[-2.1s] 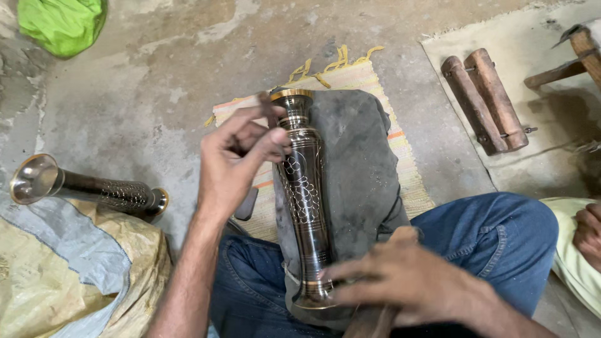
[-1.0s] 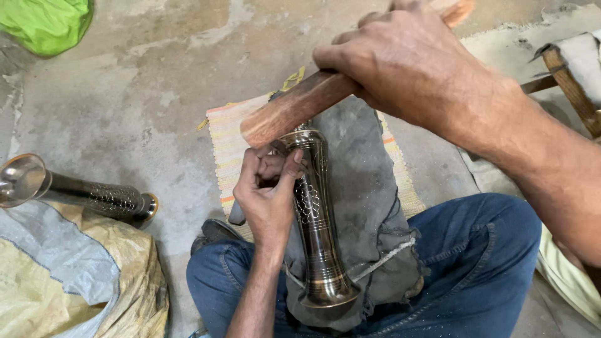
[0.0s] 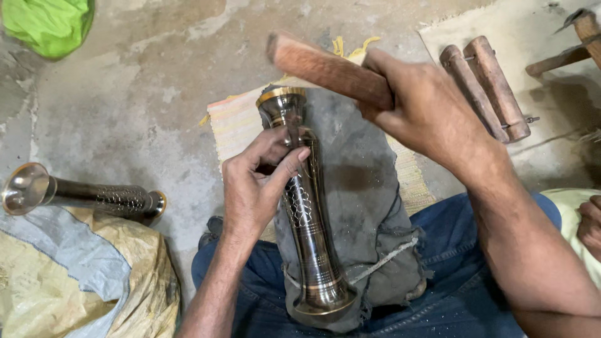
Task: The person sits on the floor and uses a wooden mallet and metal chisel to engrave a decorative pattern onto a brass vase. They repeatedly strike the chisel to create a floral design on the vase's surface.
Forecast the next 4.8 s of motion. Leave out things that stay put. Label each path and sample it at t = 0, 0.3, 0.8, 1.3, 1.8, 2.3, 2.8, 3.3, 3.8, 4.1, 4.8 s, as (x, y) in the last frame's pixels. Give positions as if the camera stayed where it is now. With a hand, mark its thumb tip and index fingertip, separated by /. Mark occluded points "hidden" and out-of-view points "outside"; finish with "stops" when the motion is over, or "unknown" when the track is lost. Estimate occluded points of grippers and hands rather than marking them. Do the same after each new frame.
wooden mallet stick: (362, 84) (379, 116) (408, 135) (389, 167) (388, 153) (413, 142) (399, 132) (354, 107) (296, 62) (344, 75) (411, 111)
thin metal chisel: (294, 136) (309, 138) (338, 150) (333, 175) (321, 161) (325, 156) (325, 156) (270, 147) (261, 144) (276, 137) (328, 138)
left hand: (302, 153)/(290, 129) (314, 154)/(303, 125) (329, 172)/(336, 149) (324, 189)/(337, 168) (317, 182)/(326, 157) (313, 176)/(324, 149) (319, 174)/(325, 146) (280, 154)/(263, 139) (275, 152)/(254, 141) (287, 148)/(274, 127) (320, 161)/(327, 130)
right hand: (367, 105)/(376, 89) (387, 131)/(389, 105) (386, 136)/(397, 127) (381, 129)/(399, 130) (378, 133)/(394, 132) (387, 133)/(401, 127) (389, 133)/(405, 124) (353, 122)/(352, 93) (314, 72)/(306, 57) (344, 75)/(345, 61) (384, 143)/(400, 116)

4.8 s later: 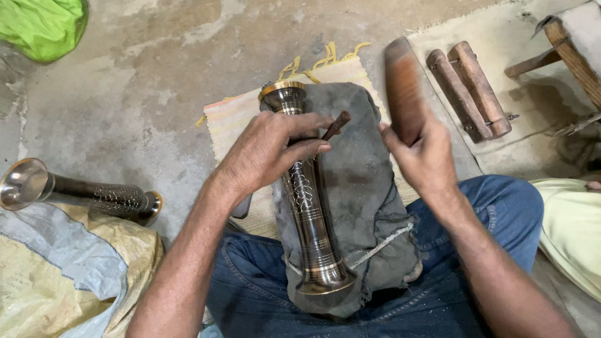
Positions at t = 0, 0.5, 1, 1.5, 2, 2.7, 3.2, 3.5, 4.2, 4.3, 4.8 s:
wooden mallet stick: (407, 105) (408, 130) (398, 133) (377, 87) (312, 50) (367, 97) (411, 108) (408, 123) (395, 108) (379, 110) (359, 81)
thin metal chisel: (331, 131) (333, 142) (327, 138) (304, 130) (267, 135) (306, 125) (335, 124) (333, 127) (322, 123) (316, 122) (287, 122)
left hand: (325, 153)/(329, 124) (324, 158)/(334, 132) (320, 154)/(325, 127) (301, 143)/(300, 118) (282, 139)/(263, 131) (309, 136)/(302, 111) (328, 145)/(333, 117) (327, 145)/(331, 115) (319, 142)/(321, 112) (315, 140)/(314, 109) (289, 134)/(276, 113)
right hand: (382, 136)/(396, 111) (393, 145)/(409, 123) (392, 139)/(405, 125) (376, 119)/(387, 100) (319, 57)/(322, 41) (375, 104)/(374, 81) (389, 137)/(405, 123) (402, 134)/(421, 121) (389, 125)/(400, 113) (384, 118)/(396, 102) (362, 85)/(371, 62)

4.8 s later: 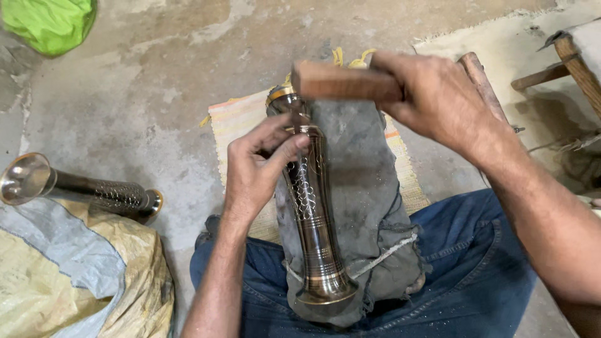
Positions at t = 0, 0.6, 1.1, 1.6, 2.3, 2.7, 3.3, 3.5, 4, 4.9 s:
wooden mallet stick: (374, 85) (319, 45) (382, 85) (408, 102) (400, 119) (371, 81) (305, 31) (306, 31) (366, 59) (404, 87)
thin metal chisel: (298, 122) (274, 122) (310, 112) (330, 114) (332, 125) (298, 115) (265, 122) (270, 116) (301, 103) (326, 118)
left hand: (299, 135)/(287, 112) (289, 131)/(268, 118) (313, 128)/(305, 104) (328, 138)/(328, 106) (327, 143)/(332, 113) (300, 132)/(291, 105) (280, 125)/(262, 120) (285, 124)/(267, 110) (308, 121)/(300, 94) (319, 135)/(325, 107)
right hand: (377, 89)/(387, 67) (334, 45)/(336, 38) (397, 93)/(397, 74) (401, 129)/(419, 115) (396, 124)/(409, 113) (381, 92)/(389, 73) (317, 40)/(307, 22) (325, 43)/(318, 31) (375, 73)/(379, 45) (401, 99)/(411, 88)

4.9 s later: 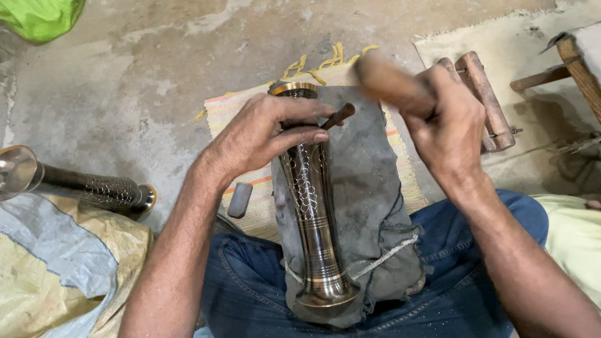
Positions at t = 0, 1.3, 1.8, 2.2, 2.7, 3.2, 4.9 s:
wooden mallet stick: (408, 92) (350, 21) (278, 29) (312, 27) (364, 45) (379, 80) (264, 36)
thin metal chisel: (332, 122) (284, 106) (257, 125) (273, 108) (291, 107) (311, 124) (258, 118)
left hand: (324, 139)/(331, 110) (293, 125)/(284, 101) (270, 126)/(253, 120) (285, 120)/(273, 99) (293, 125)/(295, 97) (308, 142)/(312, 113) (270, 125)/(256, 113)
right hand: (405, 104)/(416, 93) (361, 54)/(366, 32) (298, 47)/(281, 25) (334, 45)/(324, 25) (366, 67)/(373, 38) (390, 72)/(398, 54) (284, 45)/(280, 23)

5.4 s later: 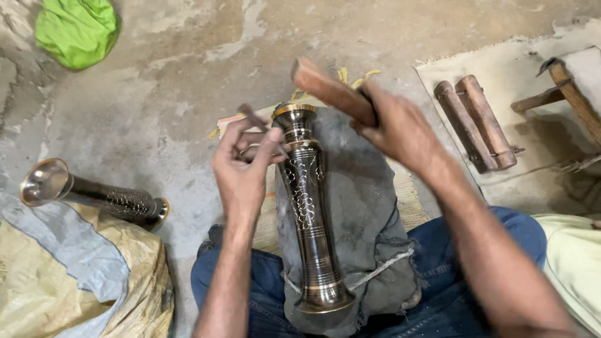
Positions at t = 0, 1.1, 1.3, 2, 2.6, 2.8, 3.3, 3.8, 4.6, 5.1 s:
wooden mallet stick: (352, 103) (380, 128) (377, 122) (361, 69) (347, 77) (347, 87) (380, 108) (377, 97) (409, 118) (394, 129)
thin metal chisel: (263, 129) (339, 127) (328, 119) (292, 124) (285, 140) (284, 144) (271, 140) (257, 136) (347, 139) (346, 138)
left hand: (276, 135)/(267, 123) (338, 145)/(337, 121) (330, 138)/(323, 116) (306, 135)/(291, 130) (301, 142)/(283, 147) (301, 146)/(283, 147) (299, 159)/(281, 158) (278, 135)/(264, 130) (341, 156)/(348, 129) (338, 155)/(344, 128)
right hand: (357, 121)/(360, 104) (381, 130)/(391, 119) (382, 129)/(390, 117) (368, 83)/(361, 50) (361, 74)/(348, 50) (359, 83)/(346, 59) (371, 99)/(366, 90) (380, 118)/(391, 88) (385, 126)/(400, 115) (383, 133)/(395, 119)

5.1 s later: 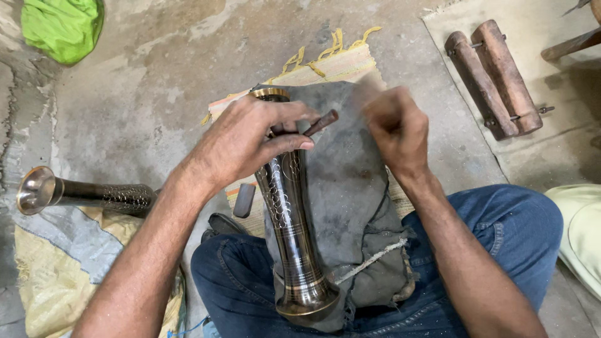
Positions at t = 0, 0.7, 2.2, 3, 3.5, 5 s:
wooden mallet stick: (383, 108) (328, 63) (350, 104) (365, 118) (372, 105) (337, 101)
thin metal chisel: (316, 127) (260, 127) (223, 165) (312, 127) (308, 120) hidden
left hand: (309, 146)/(314, 116) (275, 134)/(258, 130) (248, 157)/(230, 166) (309, 148)/(309, 116) (305, 142)/(302, 112) (272, 157)/(253, 162)
right hand: (372, 113)/(383, 97) (333, 63)/(330, 47) (355, 100)/(352, 84) (360, 119)/(372, 103) (363, 125)/(374, 106) (323, 86)/(311, 69)

